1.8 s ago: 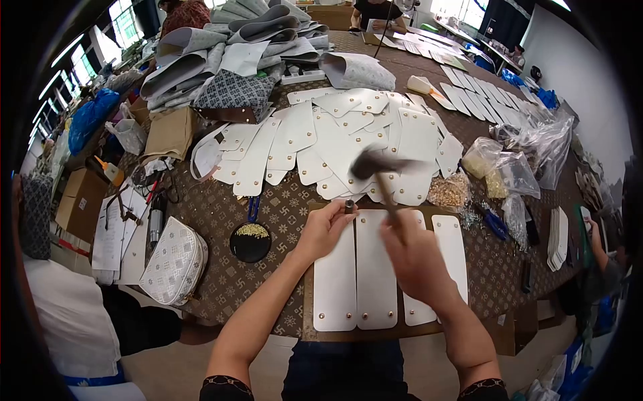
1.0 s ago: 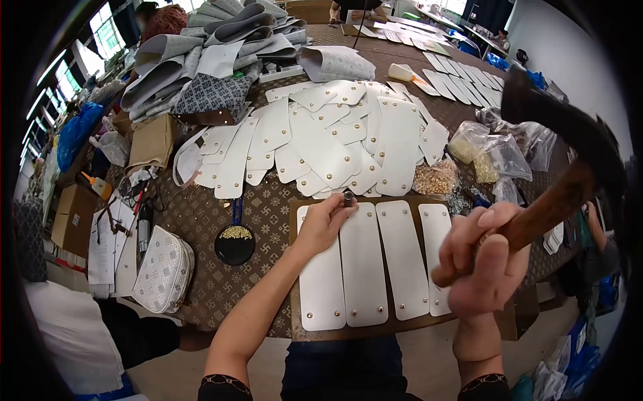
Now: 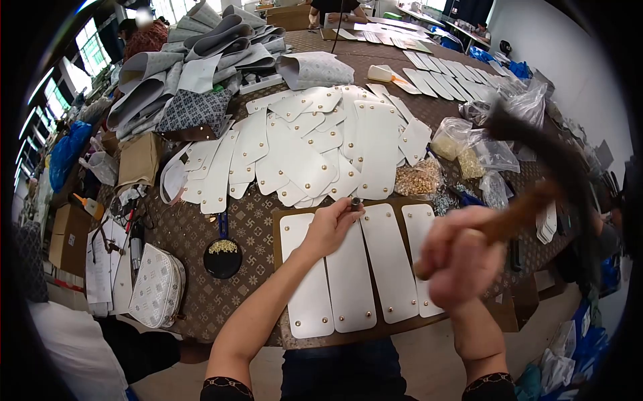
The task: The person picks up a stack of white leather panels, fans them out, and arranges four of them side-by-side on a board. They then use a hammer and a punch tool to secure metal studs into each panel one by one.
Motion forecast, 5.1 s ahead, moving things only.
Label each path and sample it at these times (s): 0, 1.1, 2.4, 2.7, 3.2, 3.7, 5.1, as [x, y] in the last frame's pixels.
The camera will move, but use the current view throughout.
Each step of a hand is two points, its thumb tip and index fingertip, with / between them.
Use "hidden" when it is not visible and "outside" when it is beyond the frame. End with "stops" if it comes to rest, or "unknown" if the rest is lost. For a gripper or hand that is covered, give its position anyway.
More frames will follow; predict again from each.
claw hammer with wooden handle: [532, 200] [411, 226] [460, 238] [590, 224] [479, 243] [515, 217] [357, 294]
metal punch tool: [356, 204] [373, 206] [414, 198] [416, 201] [424, 196] [439, 199] [288, 314]
left hand: [357, 214]/[359, 210] [370, 218]/[371, 210] [420, 208]/[418, 206] [416, 209]/[417, 209] [426, 205]/[428, 203] [440, 208]/[440, 206] [295, 321]/[296, 310]
right hand: [445, 231]/[434, 225] [401, 255]/[404, 256] [450, 260]/[443, 268] [556, 238]/[539, 225] [465, 264]/[457, 272] [504, 246]/[494, 254] [353, 322]/[353, 323]

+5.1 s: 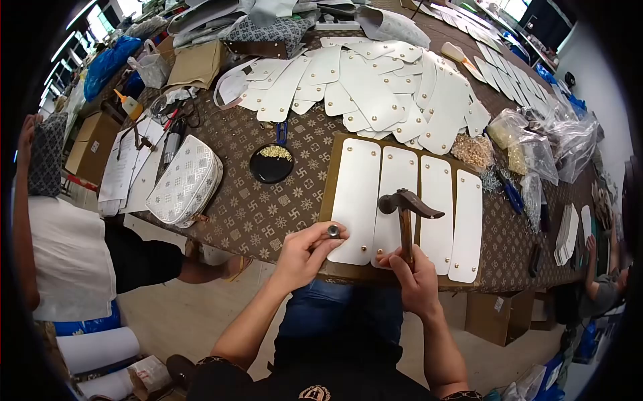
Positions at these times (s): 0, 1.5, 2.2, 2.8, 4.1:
claw hammer with wooden handle: [406, 229] [427, 260] [424, 267] [474, 280] [465, 281]
metal punch tool: [333, 232] [370, 243] [397, 245] [419, 246] [438, 252]
left hand: [337, 241]/[342, 229] [372, 252]/[378, 242] [389, 251]/[395, 242] [418, 255]/[424, 246] [438, 250]/[448, 243]
right hand: [394, 257]/[392, 260] [422, 297]/[418, 300] [433, 309]/[437, 307] [460, 315]/[457, 317] [464, 306]/[462, 310]

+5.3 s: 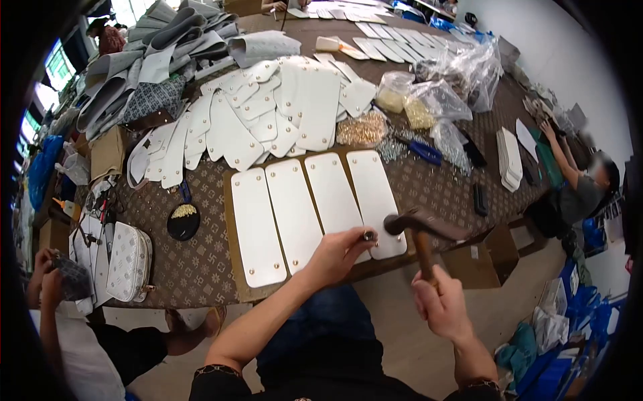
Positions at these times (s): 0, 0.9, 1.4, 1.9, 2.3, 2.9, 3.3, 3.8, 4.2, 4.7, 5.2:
claw hammer with wooden handle: [424, 251] [561, 295] [456, 256] [553, 270] [457, 239] [279, 205] [285, 202] [230, 158] [292, 172] [286, 135] [315, 166]
metal punch tool: [369, 237] [390, 233] [410, 224] [415, 225] [409, 224] [212, 172] [230, 168] [229, 170] [240, 155] [259, 162] [271, 156]
left hand: [369, 244]/[374, 233] [388, 241]/[394, 234] [410, 233]/[416, 223] [413, 232]/[418, 225] [408, 235]/[409, 223] [215, 173]/[220, 165] [233, 174]/[237, 167] [234, 175]/[235, 170] [242, 160]/[246, 154] [258, 170]/[262, 165] [273, 163]/[277, 159]
right hand: [418, 281]/[418, 288] [497, 299]/[479, 292] [448, 280]/[440, 289] [515, 281]/[501, 281] [445, 263]/[435, 270] [273, 237]/[273, 239] [277, 232]/[280, 236] [238, 185]/[256, 189] [287, 201]/[290, 210] [272, 171]/[283, 178] [312, 194]/[315, 203]

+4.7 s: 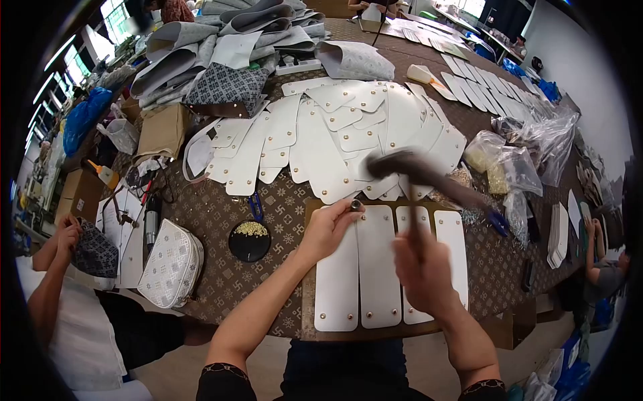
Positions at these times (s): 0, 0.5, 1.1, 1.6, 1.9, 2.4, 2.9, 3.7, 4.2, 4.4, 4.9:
claw hammer with wooden handle: [415, 206] [422, 234] [432, 232] [471, 219] [435, 224] [467, 227] [468, 234] [520, 216] [491, 248] [513, 234] [476, 232]
metal punch tool: [356, 206] [369, 202] [369, 201] [395, 202] [393, 204] [411, 202] [413, 203] [435, 205] [451, 205] [451, 207] [446, 209]
left hand: [354, 214]/[359, 209] [371, 210]/[375, 206] [370, 209]/[375, 203] [394, 210]/[399, 207] [393, 202]/[394, 199] [409, 212]/[413, 209] [412, 212]/[414, 209] [433, 210]/[436, 209] [451, 211]/[453, 210] [451, 214]/[453, 212] [447, 213]/[448, 214]
right hand: [394, 243]/[399, 249] [414, 264]/[412, 270] [416, 266]/[415, 275] [460, 259]/[453, 265] [424, 252]/[424, 262] [457, 258]/[451, 268] [452, 257]/[446, 272] [497, 240]/[485, 245] [478, 268]/[470, 277] [503, 263]/[493, 272] [466, 257]/[460, 271]

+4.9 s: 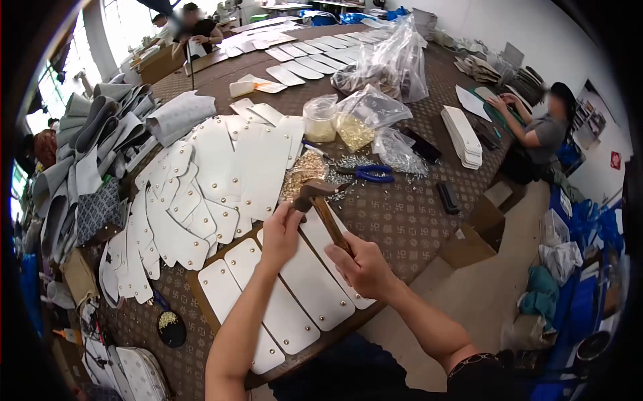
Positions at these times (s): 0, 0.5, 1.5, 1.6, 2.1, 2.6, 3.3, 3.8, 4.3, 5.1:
claw hammer with wooden handle: [325, 216] [341, 222] [356, 205] [392, 162] [367, 215] [275, 324] [270, 359] [266, 368] [307, 346] [319, 344]
metal punch tool: [296, 208] [285, 209] [315, 197] [316, 196] [314, 196] [217, 353] [242, 365] [241, 367] [262, 352] [278, 342]
left hand: [298, 212]/[302, 210] [292, 213]/[295, 207] [318, 204]/[316, 203] [317, 203]/[318, 202] [317, 202]/[315, 202] [223, 355]/[220, 344] [248, 369]/[241, 361] [240, 365]/[237, 358] [267, 357]/[265, 348] [282, 346]/[281, 337]
right hand: [326, 249]/[338, 260] [339, 249]/[337, 256] [354, 234]/[352, 244] [389, 207]/[381, 217] [361, 247]/[361, 258] [291, 353]/[290, 354] [287, 385]/[292, 383] [291, 392]/[297, 384] [327, 377]/[331, 376] [341, 372]/[345, 372]

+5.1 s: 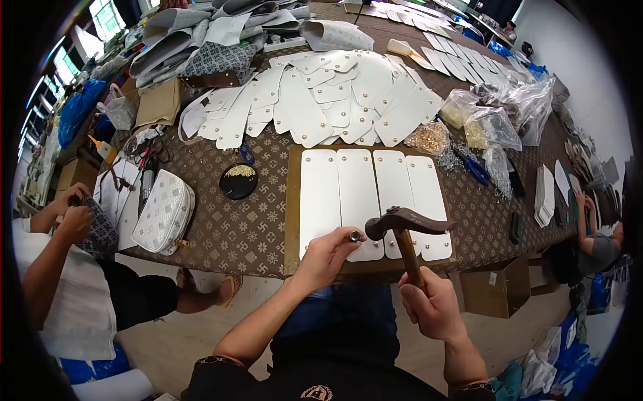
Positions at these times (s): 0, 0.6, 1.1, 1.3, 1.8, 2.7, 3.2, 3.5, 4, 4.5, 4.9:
claw hammer with wooden handle: [406, 248] [444, 246] [567, 286] [412, 261] [458, 251] [476, 257] [485, 259] [484, 260] [477, 261] [507, 258] [493, 257]
metal punch tool: [355, 237] [357, 234] [384, 235] [379, 236] [400, 232] [427, 231] [429, 232] [442, 233] [441, 237] [462, 233] [463, 232]
left hand: [356, 243]/[361, 234] [361, 243]/[367, 233] [384, 242]/[391, 235] [380, 245]/[387, 237] [398, 240]/[406, 235] [426, 239]/[430, 231] [428, 238]/[434, 231] [441, 240]/[446, 234] [439, 244]/[444, 237] [460, 240]/[464, 232] [462, 239]/[466, 230]
right hand: [407, 284]/[406, 289] [425, 285]/[422, 289] [514, 303]/[498, 299] [415, 295]/[421, 293] [452, 282]/[448, 289] [471, 283]/[464, 292] [468, 289]/[465, 296] [476, 285]/[471, 293] [468, 291]/[466, 295] [498, 283]/[490, 291] [485, 281]/[480, 289]

